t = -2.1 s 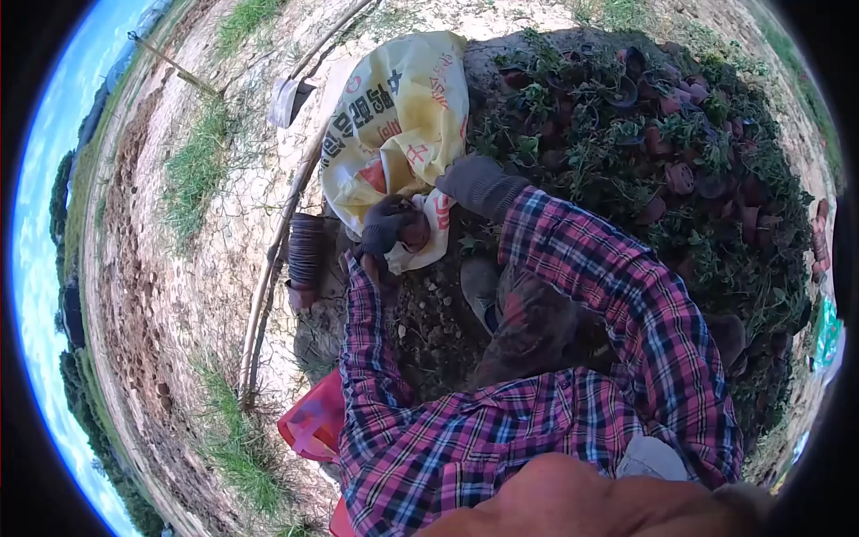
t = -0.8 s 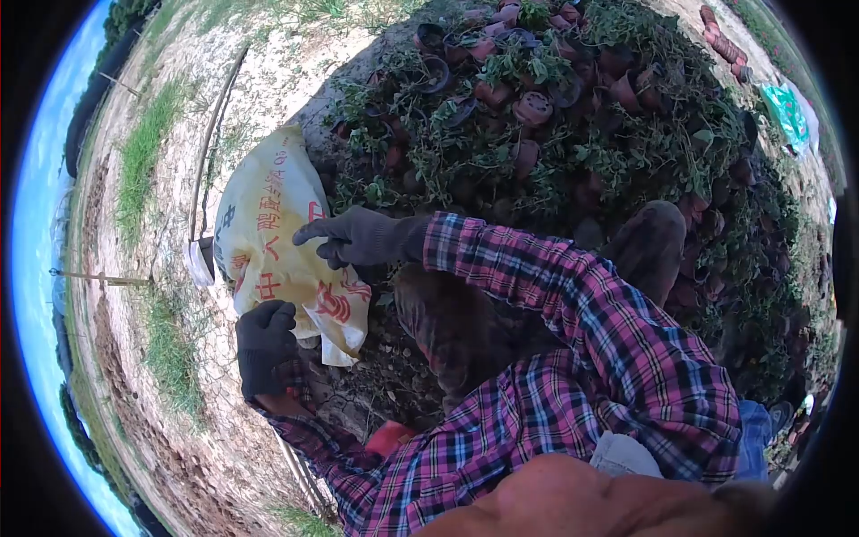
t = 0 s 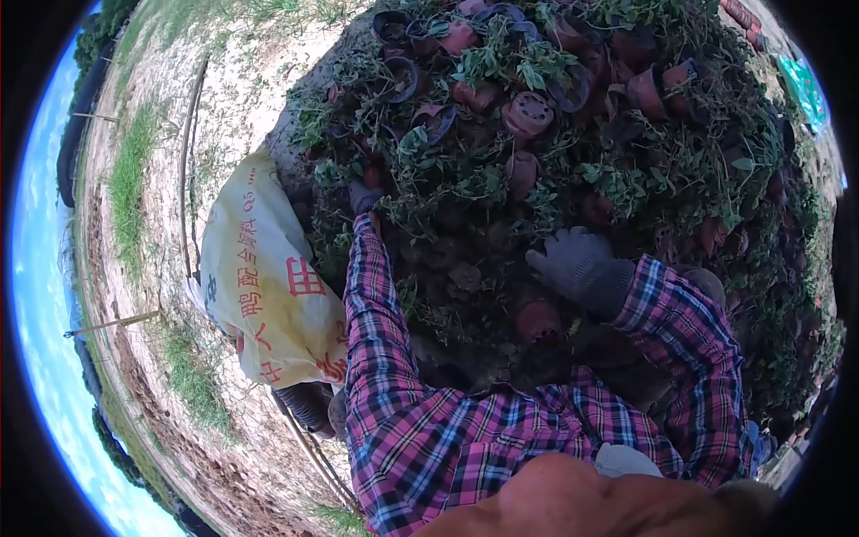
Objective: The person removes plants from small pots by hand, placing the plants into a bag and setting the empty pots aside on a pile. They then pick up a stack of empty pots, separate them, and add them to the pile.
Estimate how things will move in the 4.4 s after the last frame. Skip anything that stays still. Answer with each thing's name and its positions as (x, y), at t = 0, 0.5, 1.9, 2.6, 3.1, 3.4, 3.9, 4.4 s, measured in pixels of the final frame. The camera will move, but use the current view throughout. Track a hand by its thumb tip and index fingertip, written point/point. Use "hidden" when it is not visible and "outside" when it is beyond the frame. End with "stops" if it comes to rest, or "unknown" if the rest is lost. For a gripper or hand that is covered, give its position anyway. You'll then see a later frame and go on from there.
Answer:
small red plastic pot: (374, 175) (383, 222) (472, 302) (501, 317) (508, 349) (550, 341) (550, 326) (544, 325)
leafy seedling with root ball: (352, 145) (345, 152) (490, 213) (524, 223) (438, 219) (421, 231) stops
left hand: (381, 187)/(357, 184) (361, 244)/(363, 225) (486, 340)/(462, 288) (474, 329)/(471, 310) (493, 353)/(485, 331) (541, 353)/(534, 333) (530, 346)/(530, 304) (524, 338)/(524, 293)
right hand: (548, 276)/(540, 258) (497, 274)/(489, 265) (486, 295)/(478, 277) (511, 317)/(495, 298) (453, 268)/(458, 264) (578, 354)/(534, 317) (561, 321)/(534, 296) (551, 296)/(543, 282)

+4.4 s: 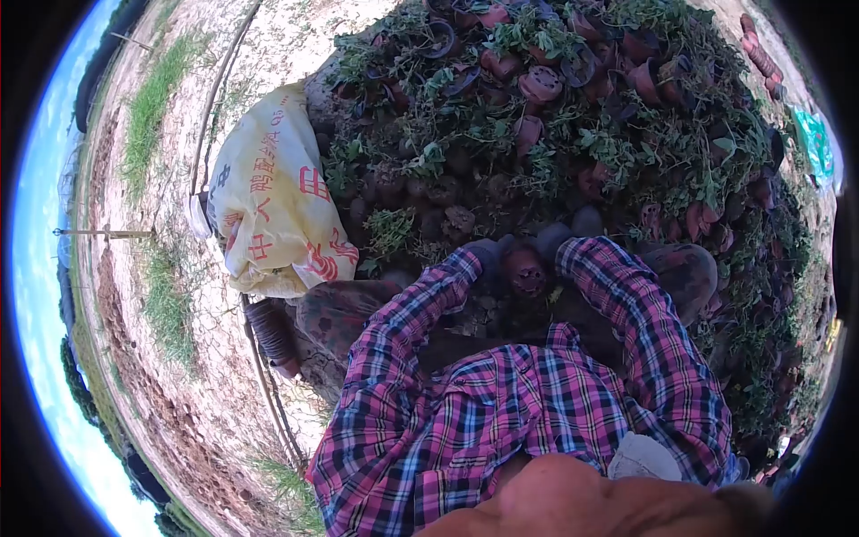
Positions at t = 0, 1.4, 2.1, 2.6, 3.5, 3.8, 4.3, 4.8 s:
small red plastic pot: hidden (370, 113) (480, 107) (468, 192) (470, 198) (475, 228) (467, 216) (499, 222)
leafy seedling with root ball: hidden hidden hidden hidden (502, 165) (500, 179) (505, 187) (523, 178)
left hand: (506, 275)/(512, 236) (388, 198)/(379, 158) (462, 152)/(471, 145) (458, 178)/(473, 165) (442, 215)/(471, 199) (460, 211)/(485, 199) (457, 218)/(458, 199) (476, 233)/(471, 210)
right hand: (536, 252)/(531, 240) (349, 99)/(343, 92) (502, 95)/(503, 86) (482, 185)/(483, 171) (487, 190)/(474, 181) (486, 196)/(479, 182) (480, 217)/(471, 202) (500, 230)/(492, 212)

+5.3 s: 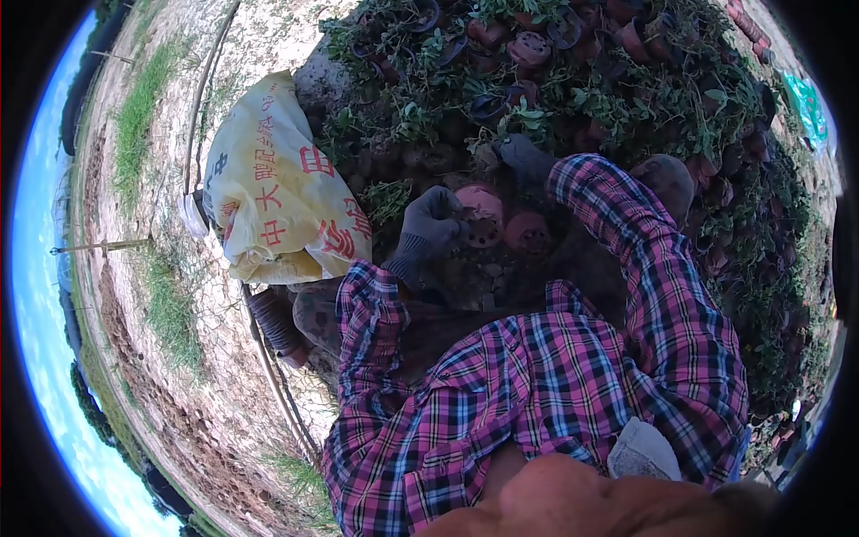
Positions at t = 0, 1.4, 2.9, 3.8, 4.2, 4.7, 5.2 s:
small red plastic pot: (478, 216) (526, 234) (525, 240) hidden hidden hidden hidden
small red plastic pot: (499, 103) (499, 103) (499, 103) (468, 154) (472, 169) (461, 165) (443, 161)
leafy seedling with root ball: hidden hidden hidden (476, 120) (493, 124) hidden hidden
left hand: (456, 228)/(456, 209) (510, 254)/(516, 223) (511, 248)/(513, 211) (488, 162)/(475, 143) (497, 186)/(474, 141) (471, 184)/(452, 152) (442, 179)/(427, 163)
right hand: (490, 164)/(494, 154) (538, 262)/(514, 219) (538, 246)/(521, 203) (508, 172)/(510, 173) (504, 136)/(492, 147) (484, 202)/(472, 192) (497, 155)/(493, 165)

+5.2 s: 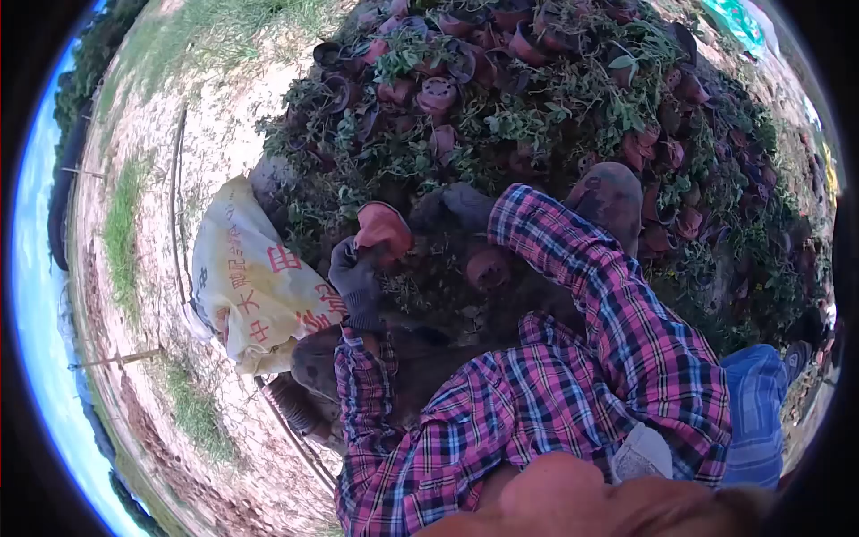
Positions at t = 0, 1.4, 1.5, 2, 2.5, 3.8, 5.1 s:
small red plastic pot: (384, 231) (486, 279) (489, 276) hidden hidden hidden hidden
small red plastic pot: hidden hidden hidden hidden (480, 92) (393, 234) (477, 273)
left hand: (381, 251)/(365, 241) (490, 295)/(487, 250) (486, 296)/(486, 250) (461, 277)/(453, 233) (438, 228)/(433, 212) (369, 244)/(365, 234) (467, 287)/(458, 277)
right hand: (429, 210)/(431, 220) (499, 286)/(474, 252) (500, 276)/(476, 244) (479, 107)/(494, 96) (478, 98)/(483, 95) (420, 192)/(422, 186) (483, 287)/(458, 258)

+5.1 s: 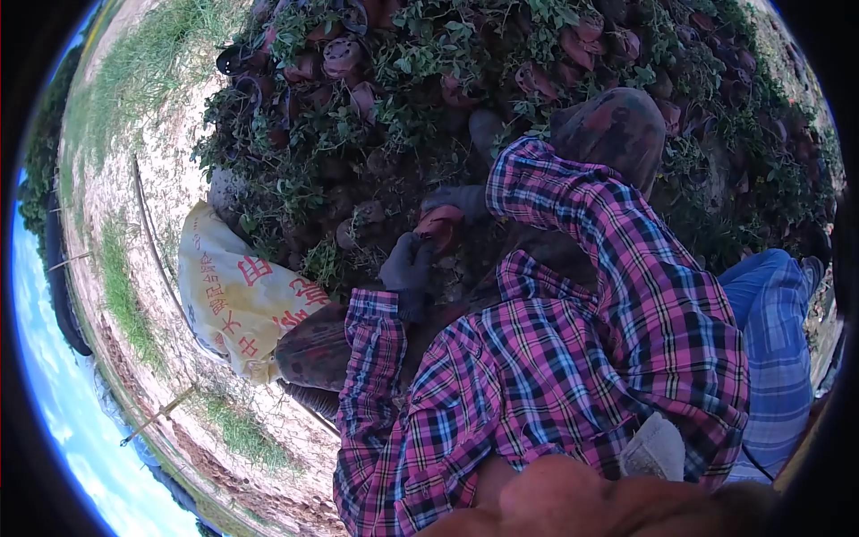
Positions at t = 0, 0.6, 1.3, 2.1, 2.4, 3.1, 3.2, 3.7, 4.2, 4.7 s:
stack of nested red pots: hidden hidden hidden hidden hidden (445, 214) (445, 217) (440, 214) (415, 202) (378, 188)
left hand: (427, 245)/(415, 238) (455, 264)/(435, 250) (437, 262)/(422, 210) (441, 252)/(421, 209) (436, 256)/(417, 233) (427, 232)/(414, 229) (429, 226)/(410, 217) (449, 210)/(431, 208) (415, 220)/(394, 206) (351, 222)/(373, 196)
right hand: (454, 235)/(420, 212) (454, 224)/(444, 213) (455, 227)/(447, 213) (439, 216)/(446, 214) (440, 210)/(447, 206) (457, 206)/(460, 203) (458, 202)/(460, 198) (445, 226)/(420, 203) (412, 217)/(403, 191) (367, 201)/(363, 168)

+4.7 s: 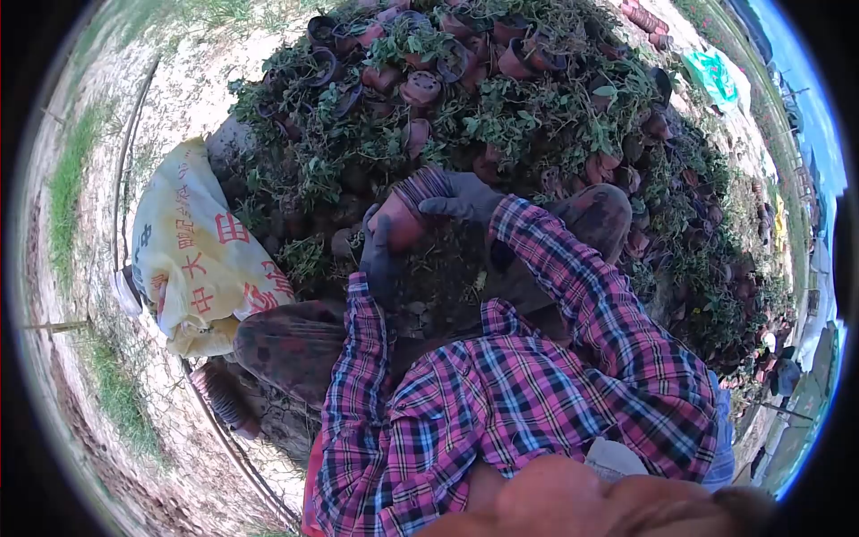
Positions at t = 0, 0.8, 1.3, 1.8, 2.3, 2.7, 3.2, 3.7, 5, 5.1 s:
stack of nested red pots: (413, 208) (151, 331) (295, 402) (297, 419) stops
small red plastic pot: (416, 136) (416, 136) (416, 136) (416, 136) (416, 136) (419, 136) (387, 171) (375, 205) (404, 155) (385, 143)
leafy seedling with root ball: hidden hidden hidden hidden hidden hidden (439, 156) (393, 173) hidden hidden
left hand: (386, 223)/(406, 213) (166, 332)/(163, 297) (251, 386)/(251, 389) (177, 307)/(164, 297) (307, 160)/(294, 148) (363, 168)/(353, 152) (400, 175)/(396, 163) (376, 204)/(368, 216) (397, 183)/(368, 150) (367, 172)/(352, 144)
right hand: (425, 210)/(421, 183) (196, 265)/(143, 208) (479, 199)/(477, 188) (423, 203)/(432, 203) (339, 160)/(341, 151) (418, 140)/(424, 142) (419, 203)/(410, 193) (405, 223)/(393, 216) (419, 166)/(409, 167) (387, 163)/(375, 162)

